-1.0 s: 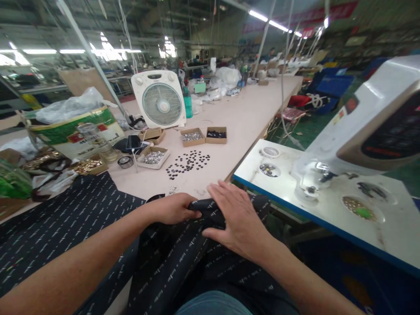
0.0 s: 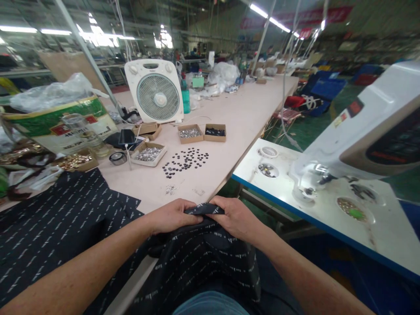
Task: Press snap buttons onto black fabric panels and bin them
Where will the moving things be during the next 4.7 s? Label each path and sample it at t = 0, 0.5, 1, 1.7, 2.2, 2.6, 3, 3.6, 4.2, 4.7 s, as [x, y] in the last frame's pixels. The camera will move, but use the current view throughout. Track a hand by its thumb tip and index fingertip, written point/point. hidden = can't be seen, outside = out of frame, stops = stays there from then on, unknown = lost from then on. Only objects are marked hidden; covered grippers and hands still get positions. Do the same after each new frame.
black printed fabric panel: [205, 252] [205, 254] [204, 248] [209, 223] [218, 245] [231, 284] outside outside [236, 295] [229, 273]
small black snap button: hidden hidden hidden [197, 166] [199, 173] [227, 252] [241, 277] [236, 283] hidden hidden
left hand: [202, 222]/[205, 223] [201, 229]/[202, 228] [201, 230]/[206, 224] [209, 238]/[207, 238] [200, 254]/[206, 254] [218, 273]/[225, 273] [228, 296]/[236, 296] [229, 294]/[236, 295] [219, 274]/[230, 278] [231, 284]/[221, 279]
right hand: [207, 212]/[208, 215] [209, 228]/[204, 219] [205, 218]/[198, 210] [198, 167]/[198, 167] [201, 174]/[200, 176] [227, 257]/[229, 253] [244, 284]/[243, 275] [241, 285]/[233, 276] outside/[233, 267] [236, 280]/[227, 262]

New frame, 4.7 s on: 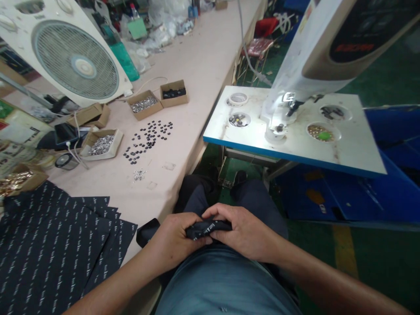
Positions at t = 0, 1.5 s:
left hand: [210, 238]/[202, 237] [212, 227]/[214, 229]
right hand: [213, 234]/[202, 222] [209, 210]/[208, 212]

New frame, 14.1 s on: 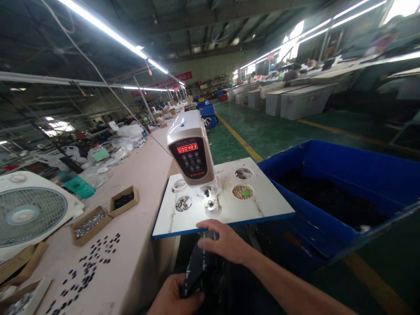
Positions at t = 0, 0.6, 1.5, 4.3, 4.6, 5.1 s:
black printed fabric panel: [205, 271] [213, 257] [212, 228] hidden hidden hidden
right hand: [203, 237]/[199, 224] [215, 225]/[216, 227] [211, 195]/[215, 201] unknown

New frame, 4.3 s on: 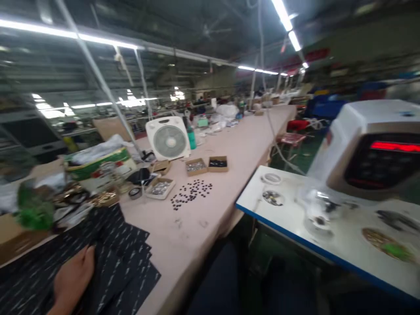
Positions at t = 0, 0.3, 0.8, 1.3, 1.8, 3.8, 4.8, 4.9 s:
black printed fabric panel: hidden [65, 303] outside [214, 299] outside [186, 292] [219, 312] [220, 313]
small black snap button: hidden hidden hidden hidden hidden [189, 197] [220, 295] [221, 298]

